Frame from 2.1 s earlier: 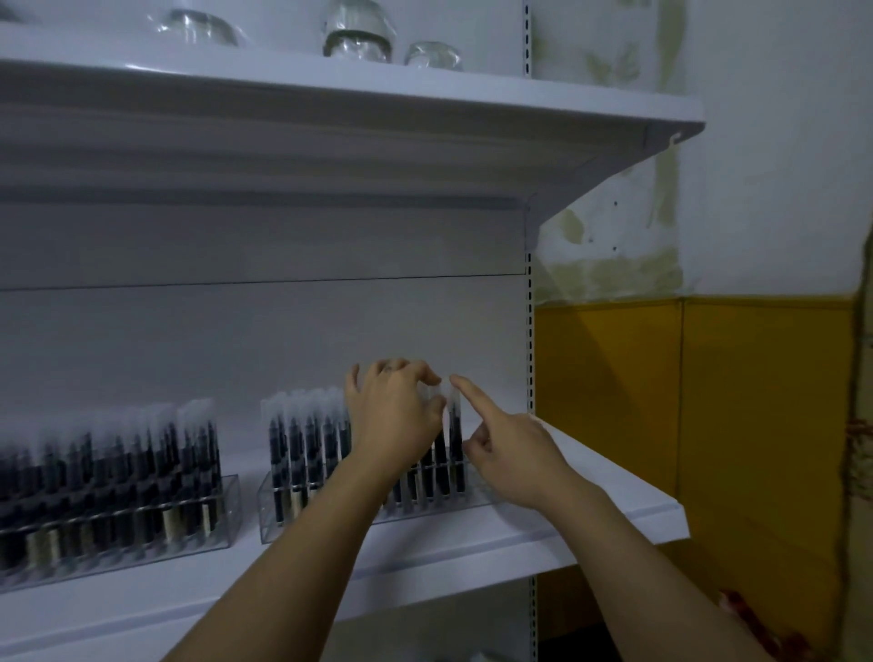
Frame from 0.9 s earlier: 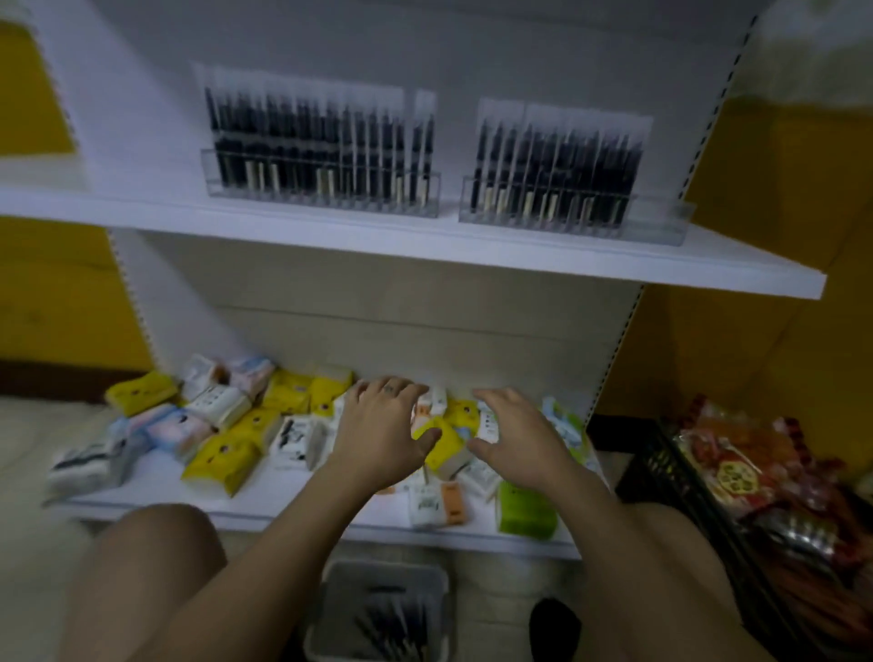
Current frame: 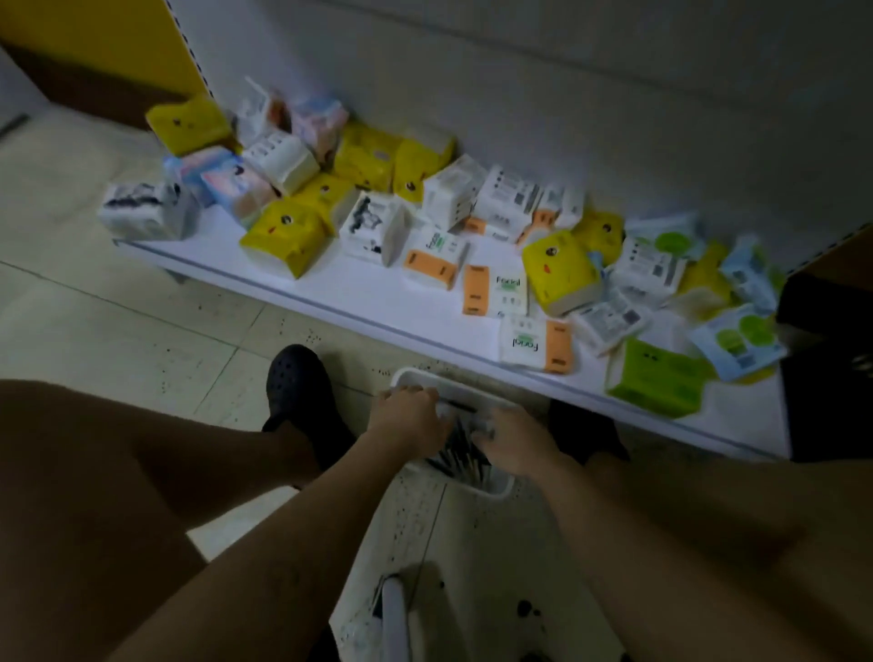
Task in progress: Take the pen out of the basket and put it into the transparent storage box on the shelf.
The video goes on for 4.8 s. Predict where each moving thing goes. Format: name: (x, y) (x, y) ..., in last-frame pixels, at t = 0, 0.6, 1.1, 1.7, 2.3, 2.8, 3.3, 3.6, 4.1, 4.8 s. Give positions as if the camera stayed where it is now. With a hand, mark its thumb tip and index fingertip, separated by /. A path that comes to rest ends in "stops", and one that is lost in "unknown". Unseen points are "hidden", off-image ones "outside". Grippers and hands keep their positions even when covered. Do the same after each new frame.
black pen with gold end: hidden hidden hidden hidden hidden hidden hidden hidden (412, 431) (460, 375)
black pen with clear cap: hidden hidden hidden hidden hidden hidden hidden hidden (444, 418) (520, 351)
left hand: (454, 414)/(437, 398) (435, 461)/(434, 459) (425, 459)/(425, 434) (427, 432)/(427, 433) (421, 425)/(429, 418) (419, 425)/(425, 431) (414, 421)/(420, 417) (407, 423)/(416, 417) (413, 400)/(402, 370) (487, 301)/(494, 273)
right hand: (470, 427)/(476, 429) (463, 453)/(465, 453) (454, 451)/(455, 450) (433, 451)/(427, 444) (425, 450)/(418, 430) (432, 451)/(420, 415) (417, 459)/(417, 424) (410, 464)/(417, 428) (442, 434)/(445, 427) (515, 335)/(502, 336)

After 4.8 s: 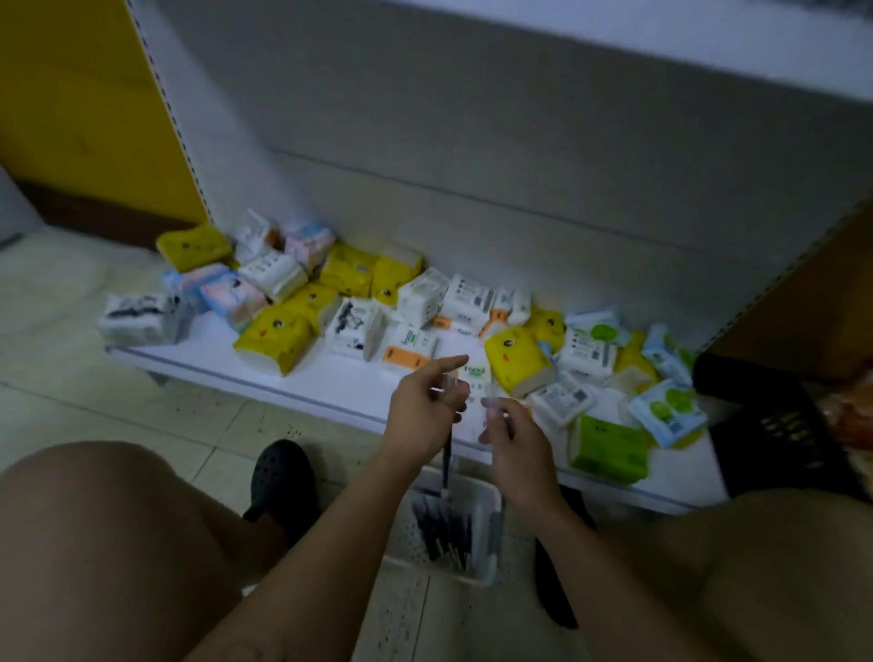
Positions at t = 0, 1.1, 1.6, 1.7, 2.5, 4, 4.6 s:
black pen with gold end: (446, 444) outside hidden hidden outside outside hidden
black pen with clear cap: (494, 420) outside outside outside outside outside outside

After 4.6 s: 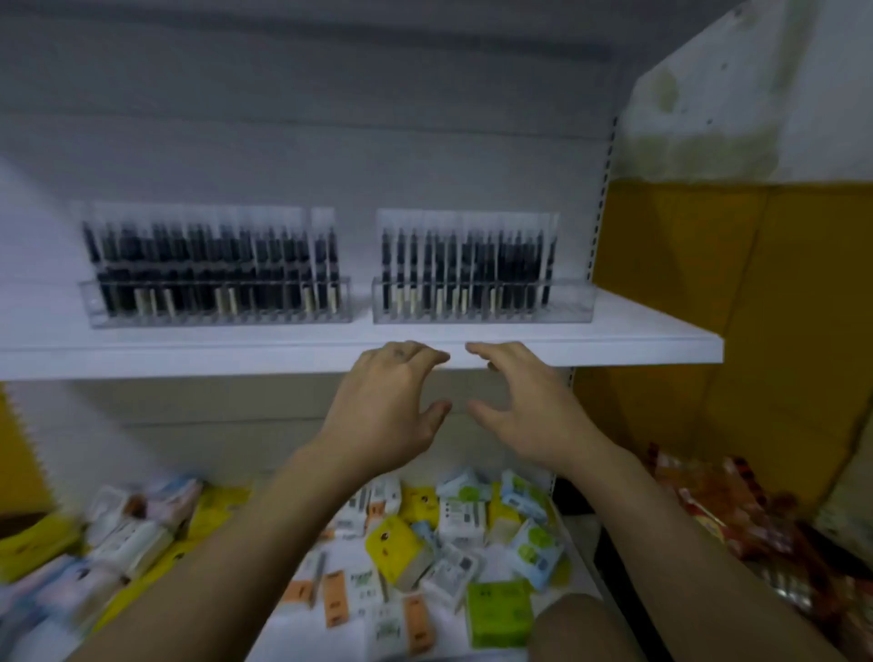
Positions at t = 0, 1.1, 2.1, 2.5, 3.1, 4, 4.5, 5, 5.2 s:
black pen with clear cap: hidden hidden hidden hidden hidden outside outside (423, 544) (468, 480)
black pen with clear cap: hidden hidden hidden hidden hidden outside outside (471, 539) (502, 479)
left hand: (455, 396)/(448, 346) outside outside outside outside outside (368, 652)/(369, 630) (438, 501)/(439, 473) (478, 439)/(479, 411)
right hand: (462, 392)/(464, 334) outside outside outside outside outside (388, 648)/(391, 633) (455, 492)/(452, 495) (495, 431)/(499, 414)

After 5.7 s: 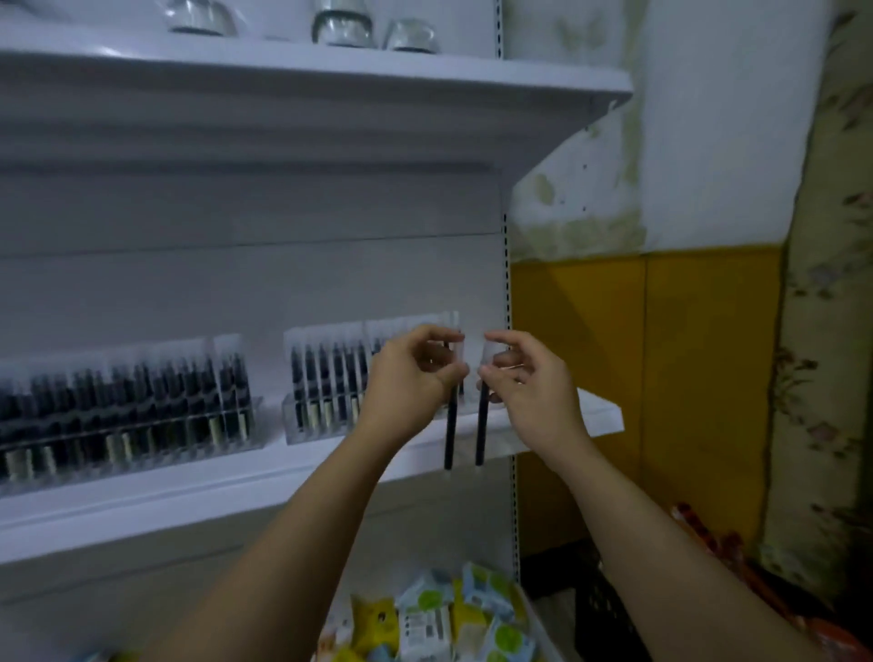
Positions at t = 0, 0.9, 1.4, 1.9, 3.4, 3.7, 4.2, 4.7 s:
black pen with clear cap: (452, 411) (450, 334) (451, 354) hidden hidden hidden hidden hidden
black pen with clear cap: (483, 407) (465, 336) (461, 350) (459, 348) hidden hidden hidden hidden
left hand: (467, 362)/(464, 337) (460, 299)/(454, 293) (450, 313)/(447, 306) (440, 353)/(439, 321) outside outside outside outside
right hand: (480, 365)/(483, 334) (461, 303)/(465, 288) (466, 353)/(452, 302) (457, 372)/(457, 323) outside outside outside outside

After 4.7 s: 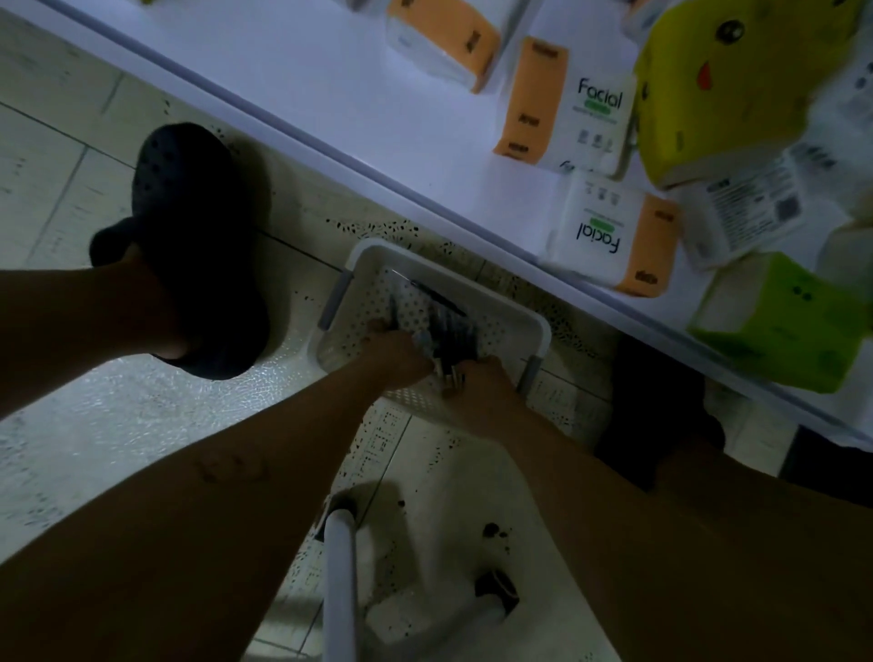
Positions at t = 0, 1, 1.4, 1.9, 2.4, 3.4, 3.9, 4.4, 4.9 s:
black pen with clear cap: hidden (411, 362) (422, 348) (514, 365) hidden hidden hidden hidden hidden
black pen with gold end: hidden (466, 381) (494, 388) (634, 424) hidden hidden hidden hidden hidden
left hand: (433, 354)/(415, 342) (427, 357)/(419, 335) (424, 354)/(430, 299) (543, 336)/(554, 344) unknown
right hand: (452, 391)/(454, 397) (458, 379)/(453, 399) (471, 386)/(476, 367) (629, 384)/(623, 358) unknown

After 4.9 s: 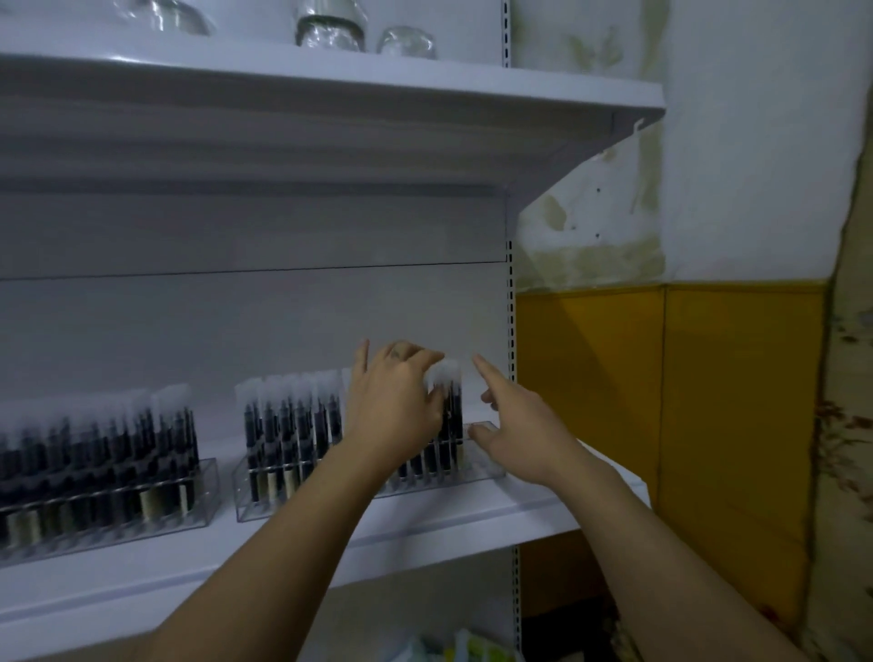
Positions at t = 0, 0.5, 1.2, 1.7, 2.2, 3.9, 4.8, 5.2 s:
left hand: (440, 382)/(443, 345) (377, 555)/(378, 503) outside outside outside outside outside outside
right hand: (465, 422)/(476, 345) (398, 552)/(408, 478) outside outside outside outside outside outside

